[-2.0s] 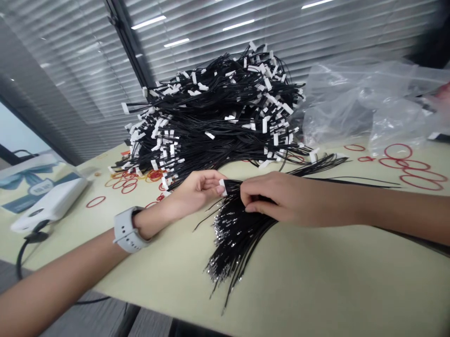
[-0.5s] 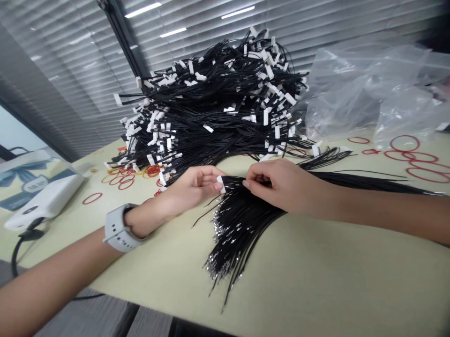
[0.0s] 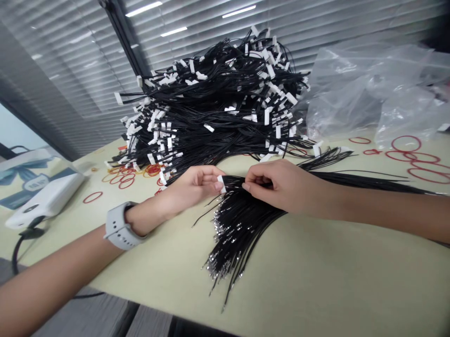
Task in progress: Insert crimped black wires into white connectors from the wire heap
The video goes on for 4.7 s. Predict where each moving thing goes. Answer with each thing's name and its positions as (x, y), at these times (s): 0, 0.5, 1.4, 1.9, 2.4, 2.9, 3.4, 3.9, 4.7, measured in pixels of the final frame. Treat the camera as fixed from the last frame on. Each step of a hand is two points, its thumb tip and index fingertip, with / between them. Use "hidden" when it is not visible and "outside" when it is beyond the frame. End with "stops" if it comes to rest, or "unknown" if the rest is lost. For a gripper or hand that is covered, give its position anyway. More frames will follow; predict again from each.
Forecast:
black wire harness with white connectors: (223, 183) (223, 184) (224, 185) (226, 185) (226, 186) (228, 188) (228, 189) (233, 190) (222, 180)
left hand: (227, 186)/(228, 182) (227, 187)/(227, 182) (227, 187)/(227, 184) (230, 187)/(229, 184) (229, 188)/(230, 185) (230, 189)/(232, 187) (231, 191)/(233, 189) (238, 197)/(235, 194) (226, 182)/(227, 180)
right hand: (248, 187)/(252, 194) (247, 184)/(252, 192) (248, 186)/(253, 193) (245, 184)/(252, 191) (244, 186)/(250, 194) (244, 189)/(248, 196) (244, 191)/(246, 198) (243, 191)/(248, 198) (272, 185)/(261, 186)

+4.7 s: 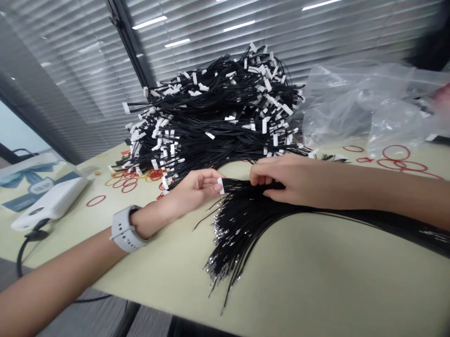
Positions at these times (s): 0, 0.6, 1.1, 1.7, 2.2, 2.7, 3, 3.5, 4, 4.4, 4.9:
black wire harness with white connectors: (223, 185) (222, 186) (222, 186) (221, 184) (221, 185) (223, 184) (226, 187) (229, 190) (230, 189) (233, 195) (235, 197)
single crimped black wire: hidden hidden (246, 186) (259, 176) (258, 180) (251, 181) (245, 186) (243, 188) (242, 188) (240, 195) (241, 197)
left hand: (227, 187)/(228, 185) (227, 189)/(227, 185) (224, 187)/(225, 185) (222, 190)/(225, 183) (223, 190)/(224, 182) (228, 187)/(228, 184) (230, 188)/(231, 186) (232, 191)/(234, 188) (233, 191)/(234, 188) (237, 198)/(239, 194) (238, 200)/(240, 195)
right hand: (269, 191)/(259, 191) (260, 194)/(263, 203) (248, 187)/(251, 193) (264, 177)/(271, 185) (261, 185)/(267, 192) (256, 183)/(259, 191) (252, 187)/(254, 192) (248, 189)/(251, 193) (252, 189)/(247, 193) (249, 195)/(245, 196) (250, 198)/(242, 195)

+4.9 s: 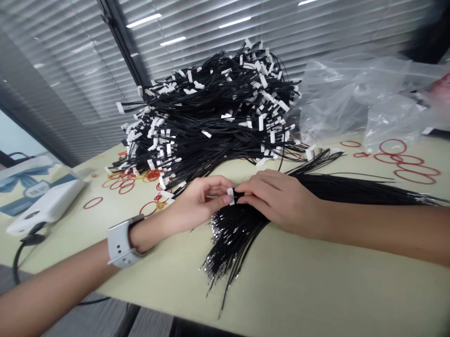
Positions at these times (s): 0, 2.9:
left hand: (235, 199)/(237, 194) (232, 143)/(223, 137)
right hand: (247, 196)/(239, 194) (410, 47)/(424, 37)

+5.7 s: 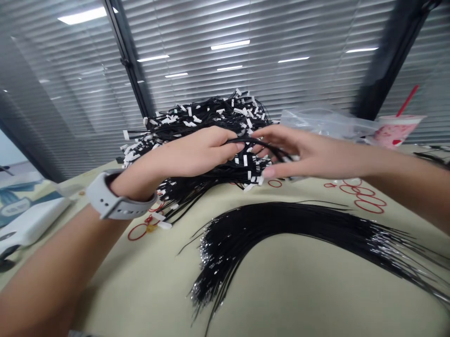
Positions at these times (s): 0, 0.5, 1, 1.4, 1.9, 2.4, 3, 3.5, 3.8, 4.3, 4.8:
black wire harness with white connectors: (255, 142) (263, 168) (250, 193) (250, 195) (245, 194) (242, 196) (239, 197) stops
left hand: (244, 148)/(228, 163) (214, 192)/(220, 185) (218, 205)/(215, 205) (219, 212)/(220, 209) (221, 212)/(219, 208) stops

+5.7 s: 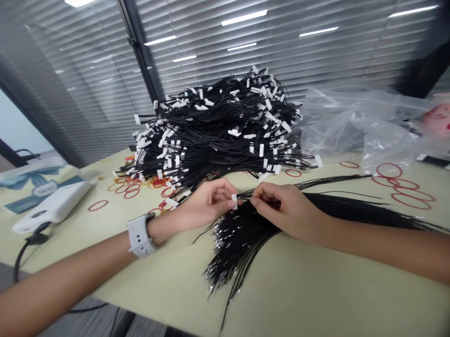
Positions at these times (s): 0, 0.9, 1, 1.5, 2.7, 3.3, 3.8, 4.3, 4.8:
single crimped black wire: (250, 198) (249, 202) (250, 203) (254, 191) (254, 191) (254, 193) (250, 198) hidden hidden
left hand: (239, 203)/(236, 200) (240, 208)/(238, 205) (241, 208)/(240, 205) (240, 199)/(237, 195) (239, 199)/(236, 195) (239, 199)/(236, 195) (243, 204)/(240, 198) (236, 195)/(234, 189) (235, 195)/(233, 189)
right hand: (254, 201)/(259, 208) (255, 205)/(258, 211) (255, 205)/(259, 211) (260, 192)/(262, 198) (261, 192)/(264, 198) (261, 195)/(264, 201) (259, 198)/(259, 202) (252, 222)/(260, 228) (254, 210)/(246, 213)

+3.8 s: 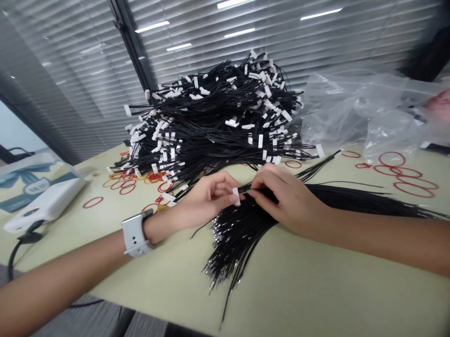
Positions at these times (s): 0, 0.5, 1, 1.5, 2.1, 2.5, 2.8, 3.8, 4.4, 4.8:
black wire harness with white connectors: (246, 188) (252, 178) (251, 179) (246, 178) stops
left hand: (240, 197)/(238, 192) (233, 188)/(231, 182) (233, 188)/(231, 182) (230, 188)/(229, 181) (230, 189)/(229, 184) (235, 193)/(233, 188) (236, 193)/(235, 188) (237, 192)/(235, 186) stops
right hand: (257, 191)/(257, 195) (250, 216)/(259, 222) (252, 203)/(245, 207) (252, 190)/(254, 196) (253, 189)/(258, 196) (251, 191)/(256, 199) (253, 191)/(256, 197) (252, 193)/(249, 196) (257, 190)/(250, 178) (258, 193)/(252, 173)

